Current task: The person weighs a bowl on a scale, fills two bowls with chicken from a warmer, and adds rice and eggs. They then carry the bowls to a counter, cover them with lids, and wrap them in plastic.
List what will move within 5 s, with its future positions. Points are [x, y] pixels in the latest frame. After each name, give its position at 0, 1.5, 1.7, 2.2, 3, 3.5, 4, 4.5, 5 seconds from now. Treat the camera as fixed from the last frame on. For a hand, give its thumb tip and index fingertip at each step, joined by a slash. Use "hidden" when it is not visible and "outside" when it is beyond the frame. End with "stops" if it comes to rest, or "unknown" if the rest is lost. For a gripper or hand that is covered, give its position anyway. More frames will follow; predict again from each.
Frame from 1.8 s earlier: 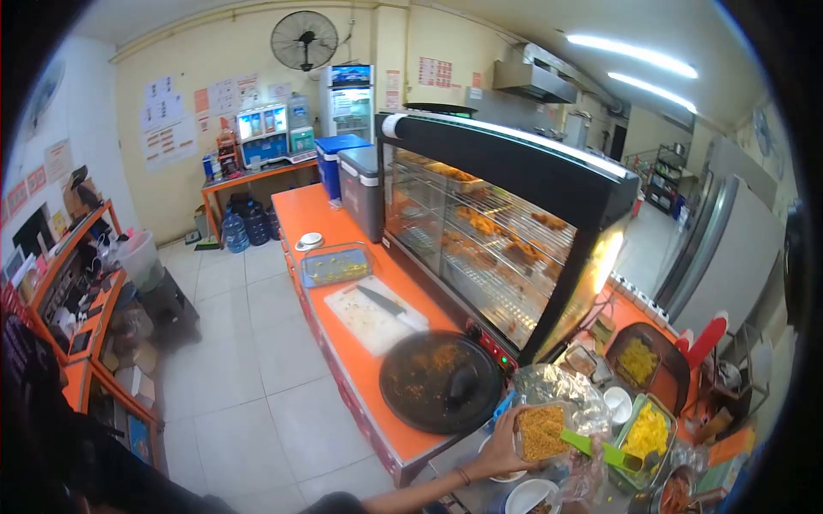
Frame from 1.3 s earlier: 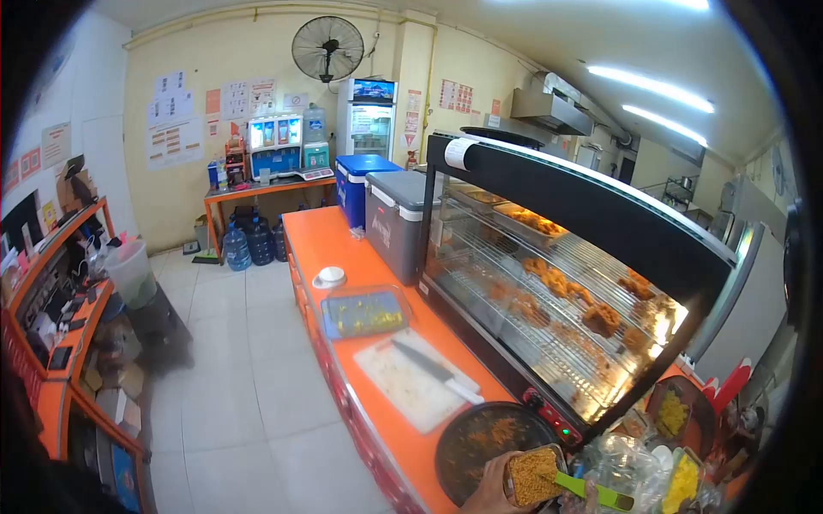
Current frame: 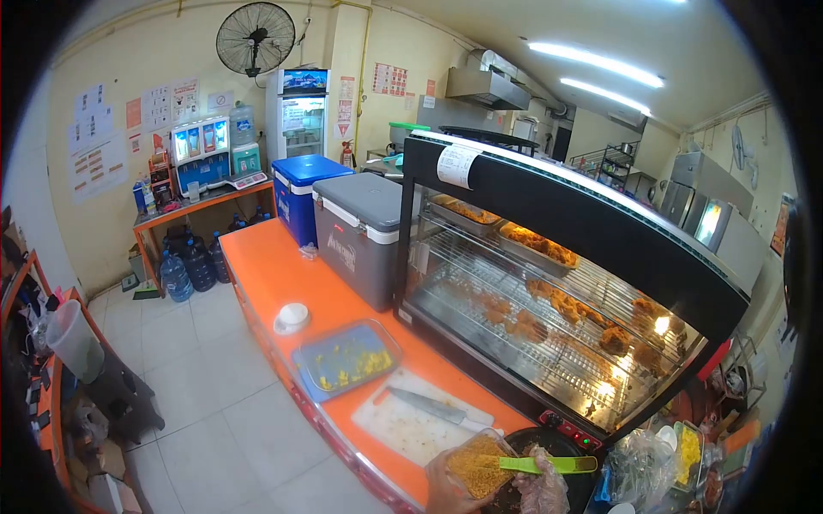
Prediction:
clear square container of orange crumbs: [481, 466] hidden hidden hidden hidden hidden [708, 475] [672, 401] [675, 404]
green measuring spoon: [547, 465] hidden hidden outside hidden hidden [707, 485] [682, 382] [657, 392]
left hand: [513, 486]/[491, 448] outside outside outside unknown

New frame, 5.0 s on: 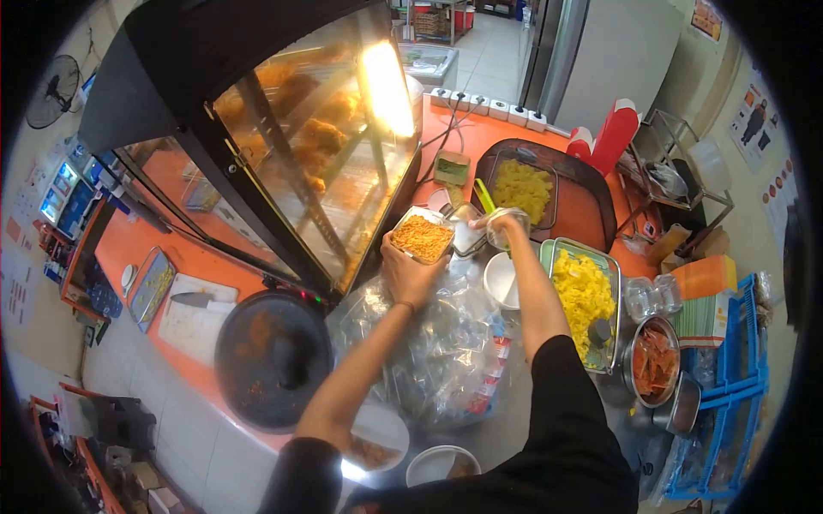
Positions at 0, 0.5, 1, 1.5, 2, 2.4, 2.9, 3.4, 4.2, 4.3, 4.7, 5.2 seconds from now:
clear square container of orange crumbs: [420, 239] [423, 231] [423, 237] [423, 235] [433, 235] stops
clear square container lid: [465, 231] [425, 221] [426, 224] [428, 221] [434, 217] [445, 197] [447, 204] [440, 222] [441, 219] [442, 221] [442, 222] hidden
green measuring spoon: [487, 202] [439, 251] [450, 192] [439, 197] [459, 185] [491, 168] [466, 194] [457, 213] [484, 220] [488, 221] [478, 251] [421, 212]
left hand: [446, 254]/[392, 227] [446, 247]/[390, 228] [444, 255]/[392, 229] [437, 245]/[397, 217] [409, 194]/[407, 201] [418, 216]/[391, 182] [430, 251]/[417, 205] [412, 210]/[409, 204] [413, 196]/[415, 198] [416, 197]/[418, 198] [420, 198]/[418, 217] [344, 326]/[344, 308]
right hand: [469, 222]/[476, 220] [446, 244]/[437, 227] [437, 211]/[437, 200] [433, 215]/[439, 202] [453, 207]/[453, 200] [468, 201]/[476, 187] [470, 207]/[474, 196] [462, 226]/[467, 210] [471, 222]/[468, 226] [471, 225]/[467, 228] [470, 234]/[467, 240] [423, 227]/[430, 206]

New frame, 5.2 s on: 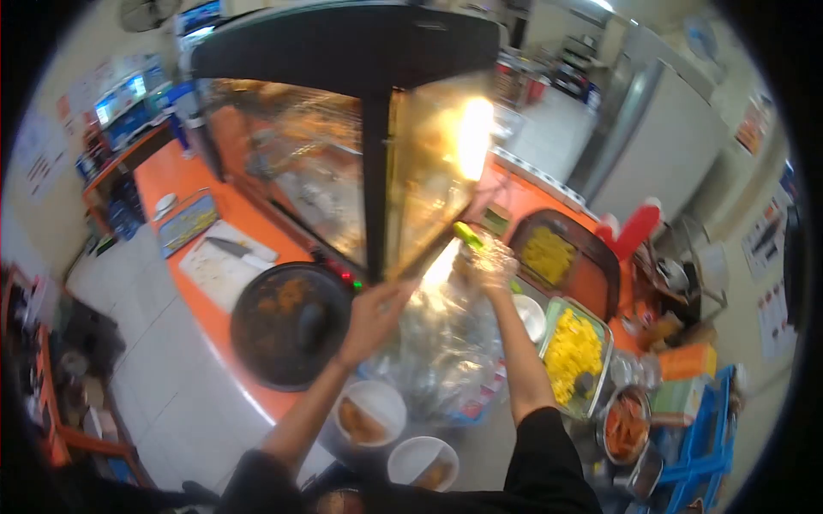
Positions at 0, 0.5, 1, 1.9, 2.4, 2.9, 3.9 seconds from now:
green measuring spoon: [472, 239] [487, 259] stops
white divided bowl with chicken and egg: [423, 465] [423, 465] [423, 465] [423, 465] [423, 465] [420, 462] [537, 479]
white divided bowl with chicken and seaweed: [370, 414] [370, 414] [370, 414] [370, 414] [370, 414] [371, 409] [481, 464]
white paper receipt: hidden [146, 70] [175, 60] [204, 396] [262, 495] [325, 446] outside
left hand: [407, 291]/[407, 281] [147, 232]/[150, 227] [166, 63]/[169, 68] [245, 415]/[272, 420] [283, 430]/[334, 447] [335, 408]/[347, 414] [423, 485]/[433, 469]
right hand: [473, 248]/[482, 236] [566, 287]/[597, 270] outside [219, 446]/[232, 440] [421, 512]/[439, 503] [449, 474]/[458, 463] [588, 415]/[601, 399]

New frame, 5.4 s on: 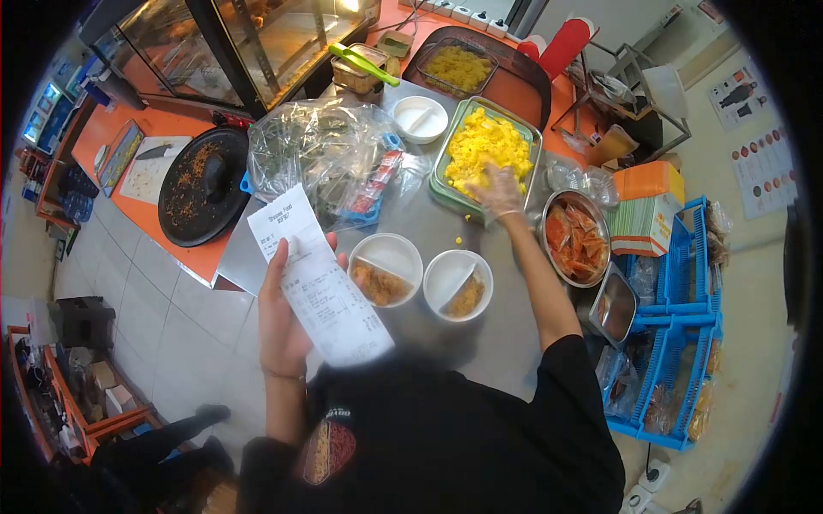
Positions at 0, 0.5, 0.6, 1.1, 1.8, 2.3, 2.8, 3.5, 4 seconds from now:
white paper receipt: [319, 278] [317, 289] [313, 293] [305, 310] [303, 319] [300, 313] [295, 315] [312, 312] [318, 304]
small gray scoop cup: hidden [507, 179] [518, 174] [448, 272] [466, 265] [507, 200] [497, 191] stops
left hand: [283, 242]/[312, 221] [283, 255]/[314, 236] [279, 259]/[304, 236] [270, 280]/[293, 256] [269, 289]/[289, 263] [257, 279]/[297, 258] [245, 278]/[292, 249] [264, 273]/[319, 244] [269, 265]/[324, 237]
right hand: [474, 181]/[489, 162] [495, 173]/[497, 162] [505, 177]/[509, 163] [459, 286]/[439, 267] [469, 283]/[464, 250] [499, 211]/[509, 183] [469, 223]/[471, 201] [457, 243]/[459, 241] [457, 242]/[456, 245]

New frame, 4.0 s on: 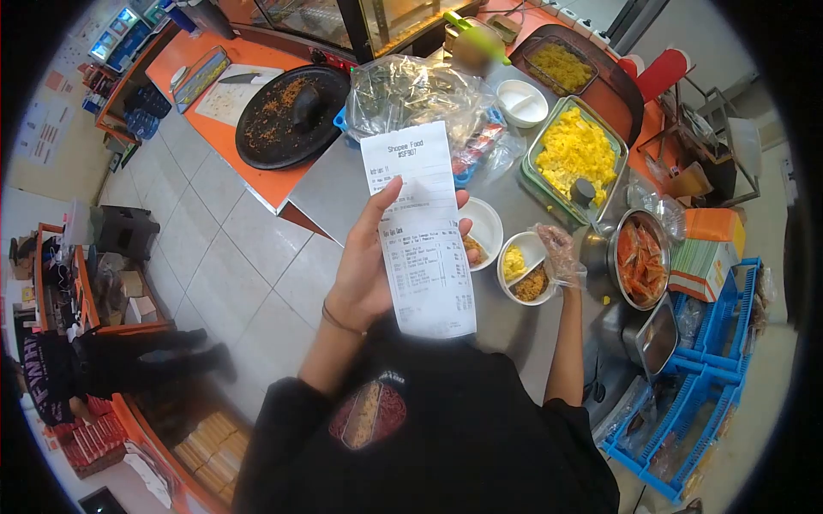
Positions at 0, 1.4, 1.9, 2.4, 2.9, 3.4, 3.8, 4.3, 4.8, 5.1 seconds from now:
white paper receipt: [420, 231] [422, 227] [376, 222] [323, 239] [331, 233] [348, 227] [347, 225] [335, 231] [315, 245] [339, 266]
left hand: [384, 177]/[443, 169] [389, 175]/[449, 168] [328, 181]/[379, 163] [282, 205]/[329, 181] [288, 195]/[339, 173] [312, 188]/[361, 170] [306, 189]/[353, 173] [293, 194]/[344, 176] [269, 214]/[323, 190] [376, 268]/[326, 218]
right hand: [539, 226]/[536, 230] [538, 228]/[535, 229] [465, 163]/[458, 150] [415, 138]/[416, 109] [468, 127]/[462, 107] [484, 214]/[485, 201] [481, 232]/[470, 216] [484, 153]/[455, 135] [458, 149]/[442, 135] [406, 154]/[404, 138]

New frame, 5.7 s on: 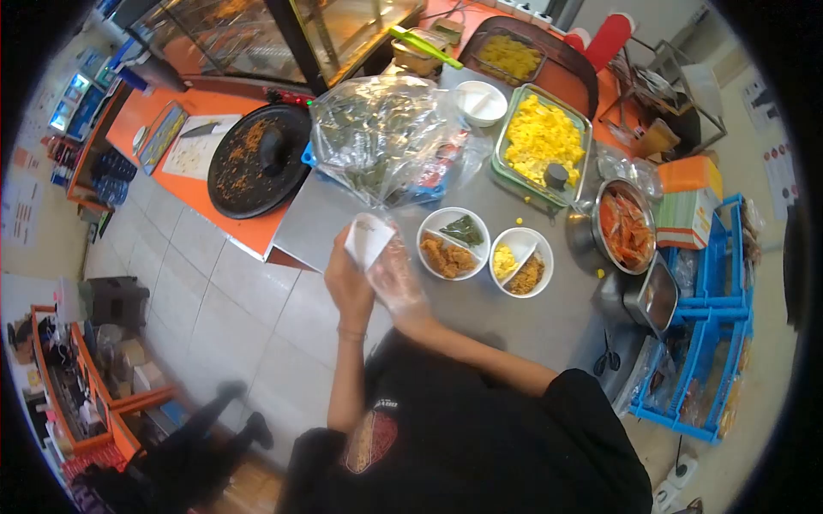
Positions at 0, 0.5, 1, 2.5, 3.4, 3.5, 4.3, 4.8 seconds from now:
white divided bowl with chicken and egg: [521, 262] [521, 262] [521, 262] [436, 369] outside outside outside outside
white divided bowl with chicken and seaweed: [453, 243] [453, 243] [453, 243] [371, 467] outside outside outside outside
white paper receipt: [368, 242] [488, 164] [393, 221] [374, 488] outside outside outside outside
dark green seaweed pieces: [462, 230] [462, 230] [462, 230] [351, 470] outside outside outside outside
left hand: [378, 242]/[355, 223] [486, 170]/[491, 140] [415, 222]/[404, 214] [362, 485]/[349, 473] outside outside outside outside
right hand: [378, 268]/[390, 231] [526, 246]/[528, 216] [562, 233]/[563, 227] [439, 358]/[434, 338] outside outside outside outside

